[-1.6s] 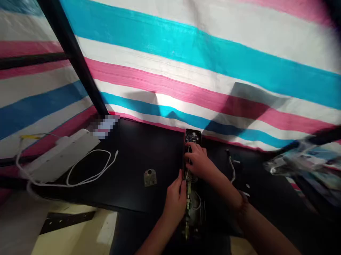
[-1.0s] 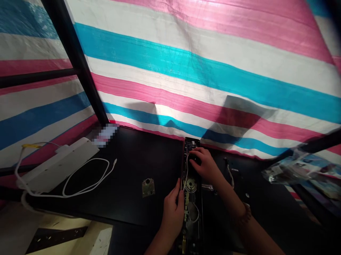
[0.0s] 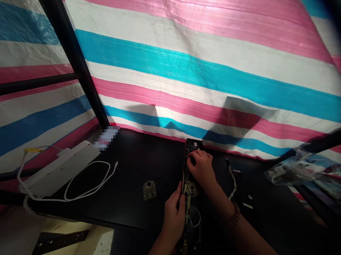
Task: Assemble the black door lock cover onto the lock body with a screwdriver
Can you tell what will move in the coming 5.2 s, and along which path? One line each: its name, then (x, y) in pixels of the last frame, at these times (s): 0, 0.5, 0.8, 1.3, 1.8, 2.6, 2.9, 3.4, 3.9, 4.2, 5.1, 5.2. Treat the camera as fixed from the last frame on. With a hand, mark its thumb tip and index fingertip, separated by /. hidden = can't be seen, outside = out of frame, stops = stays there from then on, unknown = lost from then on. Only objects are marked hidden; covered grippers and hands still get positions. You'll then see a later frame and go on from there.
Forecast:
small brass plate with round hole: (150, 190) (150, 190) (150, 190) (150, 190) (150, 190) (150, 190) (150, 190) (150, 190) (150, 190) (150, 188) (174, 186) (177, 185)
left hand: (184, 194)/(182, 181) (184, 194)/(182, 180) (184, 194)/(182, 180) (184, 194)/(182, 180) (184, 196)/(182, 182) (185, 198)/(184, 183) (185, 199)/(185, 184) (183, 194)/(182, 182) (155, 172)/(153, 166) (149, 187)/(147, 180) (170, 182)/(169, 178) (174, 181)/(173, 176)
right hand: (190, 159)/(188, 159) (191, 159)/(189, 159) (190, 156)/(186, 156) (190, 156)/(187, 157) (189, 156)/(185, 157) (191, 158)/(188, 160) (191, 158)/(188, 159) (199, 155)/(193, 152) (221, 194)/(218, 189) (220, 190)/(220, 187) (193, 185)/(196, 185) (194, 185)/(194, 182)

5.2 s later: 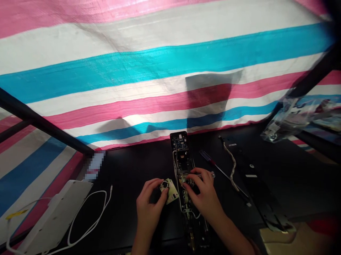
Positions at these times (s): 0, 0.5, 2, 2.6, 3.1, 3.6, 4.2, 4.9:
small brass plate with round hole: (169, 191) (188, 185) stops
white wrapped lock cable: (234, 164) (234, 164) (234, 164) (224, 183) (218, 189) (212, 185) (218, 184) (215, 186)
left hand: (165, 188)/(163, 183) (184, 183)/(186, 177) (184, 188)/(185, 183) (186, 193)/(176, 176) (188, 193)/(176, 175) stops
right hand: (188, 183)/(187, 179) (207, 190)/(200, 181) (221, 144)/(220, 138) (195, 146)/(193, 143) (188, 150)/(189, 154) (190, 150)/(189, 155) (187, 150)/(188, 155) (185, 150)/(185, 154)

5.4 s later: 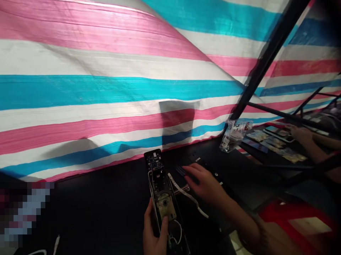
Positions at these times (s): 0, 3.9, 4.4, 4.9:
black door lock cover: (216, 178) (170, 205) (169, 211) (171, 210)

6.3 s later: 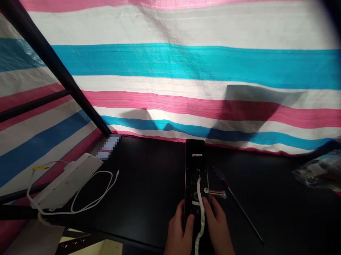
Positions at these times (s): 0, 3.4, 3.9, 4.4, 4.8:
screwdriver with purple handle: (234, 197) hidden hidden (249, 204) (247, 199)
left hand: (191, 214)/(188, 201) (161, 200)/(162, 200) unknown

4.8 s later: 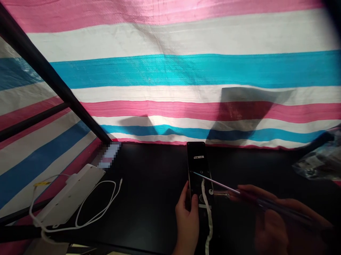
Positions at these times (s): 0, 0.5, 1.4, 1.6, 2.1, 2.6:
screwdriver with purple handle: (251, 198) (247, 195) (225, 175) (216, 169) (197, 155) (202, 157)
left hand: (195, 193)/(189, 183) (196, 193)/(189, 182) (195, 198)/(188, 183) stops
right hand: (263, 212)/(274, 205) (249, 201)/(259, 195) (200, 175)/(207, 169) (205, 172)/(199, 164) (190, 167)/(188, 168) (193, 167)/(190, 168)

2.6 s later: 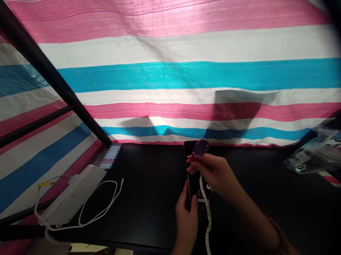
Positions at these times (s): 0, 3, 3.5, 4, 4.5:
screwdriver with purple handle: (198, 152) hidden (272, 195) (243, 136) (235, 134)
left hand: (194, 195)/(187, 182) (193, 208)/(193, 209) (199, 202)/(200, 199) (195, 201)/(190, 188) (195, 201)/(189, 188)

